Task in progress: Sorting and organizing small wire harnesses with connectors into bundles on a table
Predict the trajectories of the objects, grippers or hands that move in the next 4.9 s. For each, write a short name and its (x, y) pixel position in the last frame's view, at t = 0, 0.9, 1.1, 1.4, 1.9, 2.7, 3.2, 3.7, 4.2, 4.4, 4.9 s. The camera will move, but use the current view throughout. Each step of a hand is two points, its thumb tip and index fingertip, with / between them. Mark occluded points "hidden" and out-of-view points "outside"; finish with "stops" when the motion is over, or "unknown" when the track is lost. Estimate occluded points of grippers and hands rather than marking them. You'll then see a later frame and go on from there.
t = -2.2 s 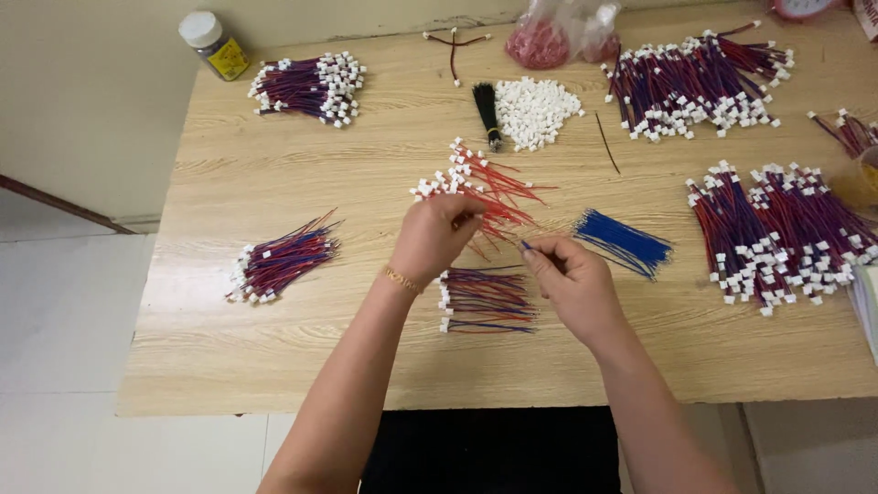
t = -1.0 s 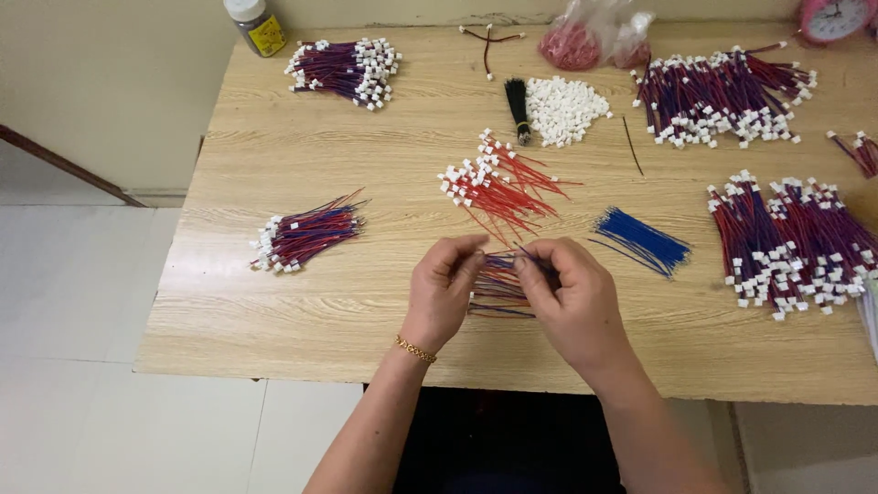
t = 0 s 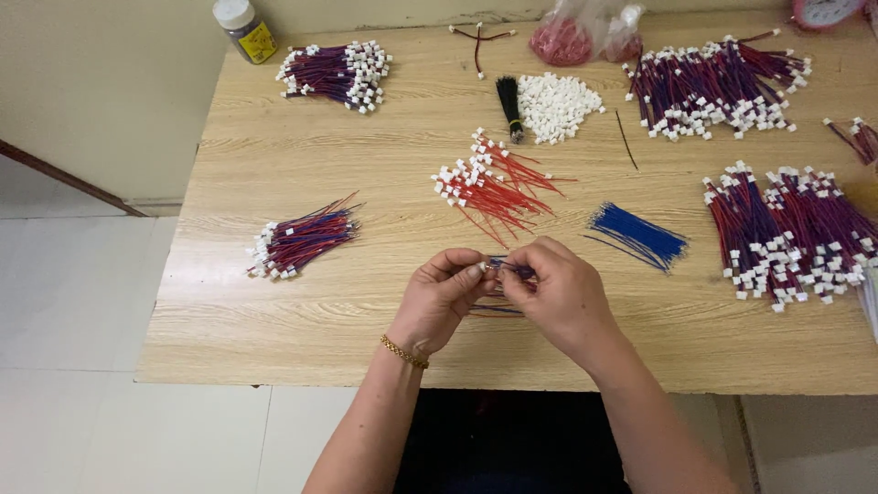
blue wire: (519, 269) (520, 272) (517, 268) (497, 262) hidden hidden hidden hidden hidden hidden hidden
red wire with white connector: (479, 226) (479, 226) (479, 226) (481, 226) (475, 236) (497, 259) (500, 262) (500, 263) (510, 263) (506, 266) (503, 255)
blue wire: hidden hidden hidden hidden (527, 250) (520, 266) (520, 268) (517, 268) (520, 269) (513, 270) (506, 257)
left hand: (479, 269)/(479, 258) (490, 271)/(490, 260) (487, 266)/(487, 255) (448, 215)/(454, 203) (443, 219)/(446, 213) (469, 257)/(477, 250) (473, 257)/(483, 251) (471, 257)/(481, 252) (478, 258)/(487, 253) (481, 261)/(489, 255) (463, 246)/(463, 238)
right hand: (504, 275)/(509, 272) (501, 274)/(508, 272) (502, 268)/(505, 265) (505, 264)/(502, 261) (514, 253)/(516, 247) (507, 264)/(503, 259) (502, 267)/(506, 268) (499, 267)/(502, 268) (499, 267)/(504, 266) (496, 264)/(502, 265) (593, 241)/(602, 235)

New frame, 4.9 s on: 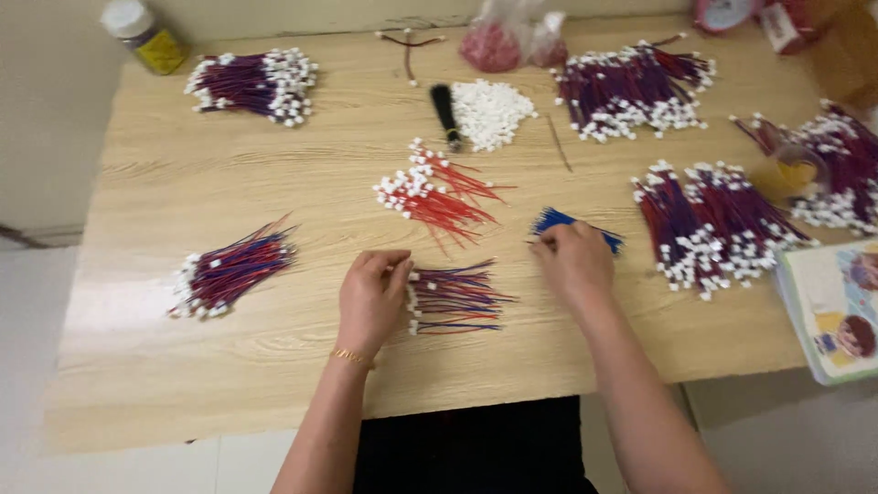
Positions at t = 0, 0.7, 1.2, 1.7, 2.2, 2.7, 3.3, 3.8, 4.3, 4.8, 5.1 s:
red wire with white connector: hidden hidden (428, 205) (445, 262) (452, 285) (457, 285) (454, 284) (456, 282) (455, 282) (442, 275) hidden
blue wire: hidden (510, 243) (506, 246) (469, 267) (465, 290) (468, 291) (464, 288) (467, 284) (463, 284) (445, 277) hidden
left hand: (408, 264)/(408, 255) (402, 200)/(403, 187) (417, 198)/(411, 190) (424, 261)/(428, 260) (420, 275)/(432, 283) (428, 275)/(434, 285) (425, 273)/(433, 281) (427, 275)/(432, 284) (432, 275)/(436, 282) (415, 218)/(414, 211) (446, 190)/(443, 186)
right hand: (537, 247)/(545, 240) (507, 241)/(511, 242) (495, 244)/(494, 243) (456, 266)/(456, 261) (449, 291)/(453, 290) (452, 291)/(457, 293) (449, 287)/(454, 289) (448, 287)/(454, 286) (444, 283)/(449, 285) (452, 270)/(453, 267) (552, 236)/(556, 226)

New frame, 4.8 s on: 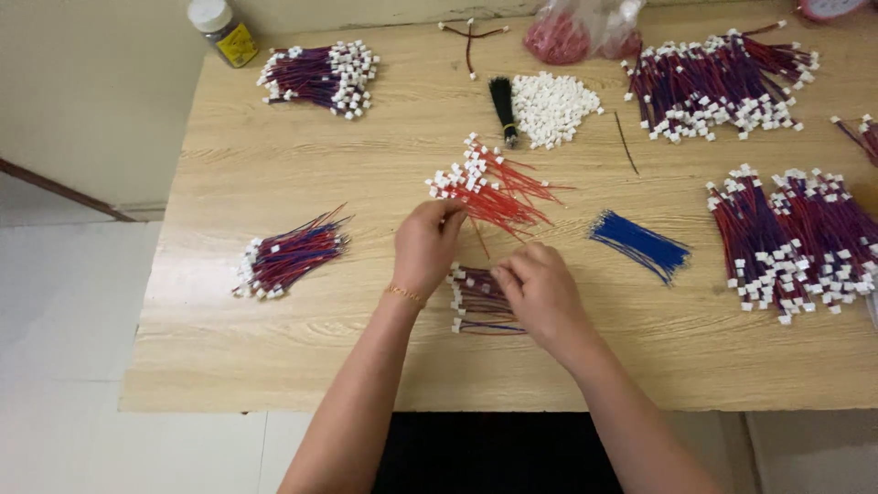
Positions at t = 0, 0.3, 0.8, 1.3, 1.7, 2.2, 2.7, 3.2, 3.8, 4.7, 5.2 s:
red wire with white connector: hidden hidden (501, 187) (522, 156) (502, 251) (509, 281) (510, 283) (509, 285) (514, 283) (491, 262) hidden
blue wire: hidden hidden (621, 234) (661, 212) (564, 257) (527, 287) (522, 290) (526, 291) (522, 290) (494, 265) hidden
red wire with white connector: hidden hidden hidden hidden hidden hidden hidden hidden hidden (461, 192) (446, 204)
left hand: (464, 215)/(464, 208) (497, 187)/(494, 182) (501, 189)/(493, 182) (485, 180)/(483, 169) (490, 249)/(491, 235) (488, 282)/(489, 273) (485, 286)/(488, 276) (478, 282)/(485, 269) (486, 287)/(491, 275) (429, 188)/(436, 172) (422, 211)/(425, 200)
right hand: (499, 270)/(500, 267) (608, 241)/(613, 230) (613, 243)/(623, 231) (649, 209)/(651, 209) (548, 255)/(548, 250) (512, 283)/(505, 280) (506, 287)/(506, 279) (506, 293)/(508, 291) (502, 290)/(507, 290) (528, 253)/(526, 253) (512, 264)/(510, 261)

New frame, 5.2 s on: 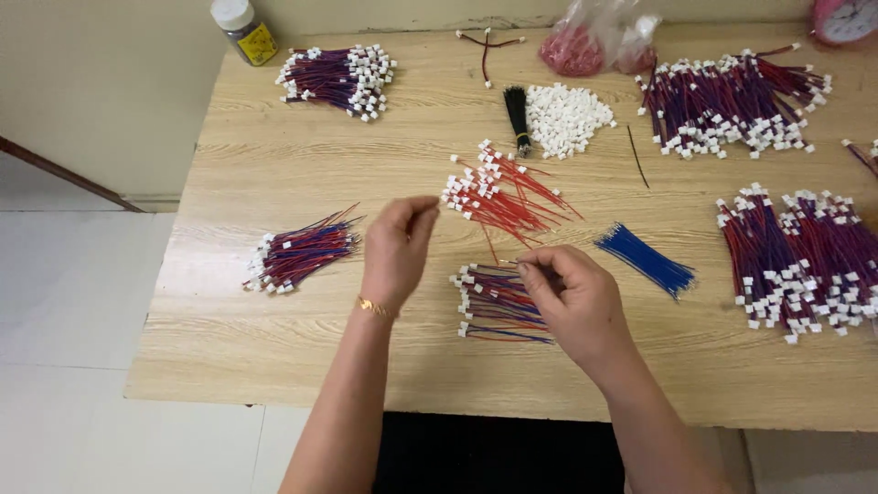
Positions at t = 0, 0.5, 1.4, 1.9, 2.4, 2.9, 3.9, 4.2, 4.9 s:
red wire with white connector: (460, 207) (509, 281) (511, 294) (510, 294) (514, 293) (513, 267) hidden hidden hidden
blue wire: (540, 269) (533, 293) (535, 305) (531, 303) (525, 298) (516, 271) hidden hidden hidden
red wire with white connector: hidden hidden hidden hidden hidden hidden (473, 196) (496, 255) (512, 283)
blue wire: hidden hidden hidden hidden hidden hidden (609, 234) (544, 273) (538, 293)
red wire with white connector: hidden hidden hidden hidden hidden hidden hidden (499, 228) (499, 250)
left hand: (436, 213)/(439, 202) (489, 287)/(494, 275) (489, 296)/(486, 280) (487, 295)/(482, 279) (488, 294)/(484, 281) (469, 255)/(471, 242) (438, 196)/(446, 190) (471, 264)/(474, 249) (491, 294)/(495, 279)
right hand: (525, 269)/(522, 265) (518, 291)/(517, 288) (514, 301)/(518, 308) (512, 298)/(516, 306) (503, 292)/(507, 296) (562, 261)/(566, 256) (597, 232)/(591, 230) (526, 269)/(524, 270) (519, 292)/(519, 290)

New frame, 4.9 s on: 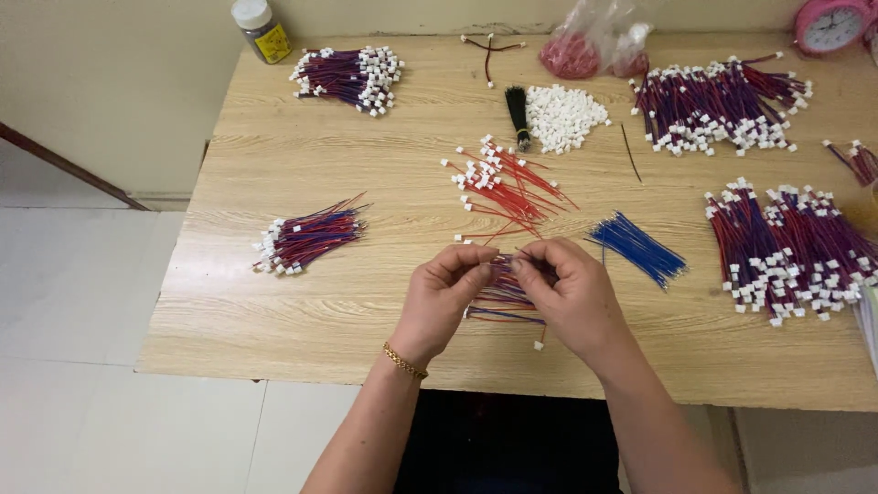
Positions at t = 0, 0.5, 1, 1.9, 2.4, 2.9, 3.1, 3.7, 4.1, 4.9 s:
red wire with white connector: (510, 258) (511, 272) (513, 272) (519, 273) (517, 273) (512, 275) (514, 277) (507, 282) hidden hidden
blue wire: (535, 265) (528, 276) (530, 276) (533, 275) (531, 273) (526, 274) (521, 278) (507, 286) hidden hidden
blue wire: hidden hidden hidden hidden hidden hidden hidden (576, 255) (561, 267) (547, 274)
left hand: (490, 270)/(495, 255) (489, 272)/(492, 254) (490, 273)/(493, 253) (495, 272)/(497, 253) (495, 274)/(497, 255) (491, 276)/(493, 257) (497, 279)/(498, 259) (468, 282)/(465, 266) (482, 260)/(470, 251) (480, 253)/(468, 247)
right hand: (517, 264)/(517, 263) (513, 275)/(516, 273) (515, 272)/(518, 273) (519, 272)/(523, 271) (517, 269)/(520, 269) (509, 269)/(515, 271) (504, 274)/(508, 274) (562, 250)/(560, 252) (548, 262)/(545, 259) (529, 266)/(527, 266)

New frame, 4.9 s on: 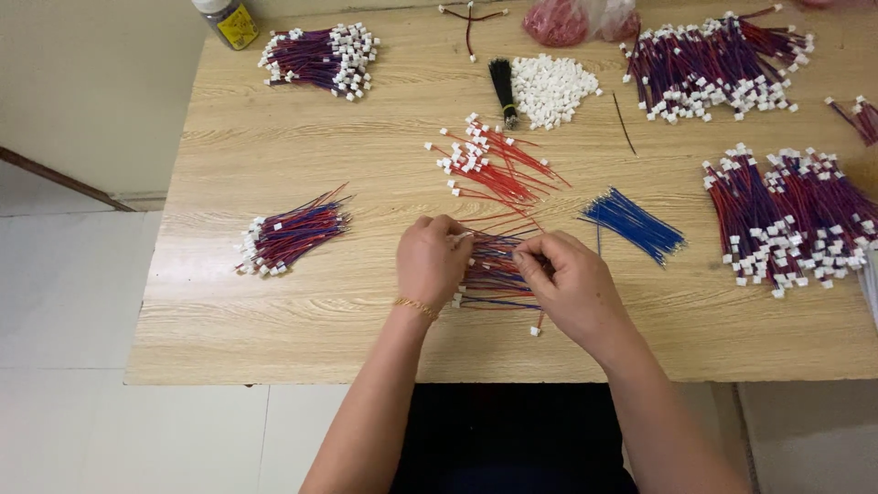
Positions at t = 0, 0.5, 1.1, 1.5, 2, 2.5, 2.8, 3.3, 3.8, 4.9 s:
red wire with white connector: (499, 236) (500, 264) (499, 268) (503, 271) (502, 263) hidden hidden hidden hidden hidden
blue wire: (538, 261) (522, 268) (518, 272) (517, 273) (504, 264) hidden hidden hidden hidden hidden
red wire with white connector: (542, 310) (542, 310) (542, 310) (542, 310) (542, 310) (542, 310) (544, 294) (566, 286) (545, 306) (486, 362)
blue wire: (598, 242) (598, 242) (598, 242) (598, 242) (598, 242) (598, 242) (598, 242) (598, 242) (611, 234) (505, 298)
left hand: (469, 239)/(457, 234) (473, 265)/(477, 250) (469, 265)/(477, 252) (477, 268)/(482, 256) (464, 267)/(470, 258) (461, 265)/(463, 254) (502, 312)/(500, 295) (527, 332)/(520, 321) (526, 320)/(519, 311) (493, 280)/(497, 271)
right hand: (518, 253)/(517, 253) (500, 262)/(500, 264) (496, 264)/(497, 270) (498, 264)/(501, 272) (537, 246)/(532, 243) (548, 316)/(544, 303) (533, 316)/(539, 311) (608, 263)/(612, 257) (597, 235)/(603, 240) (516, 283)/(511, 280)

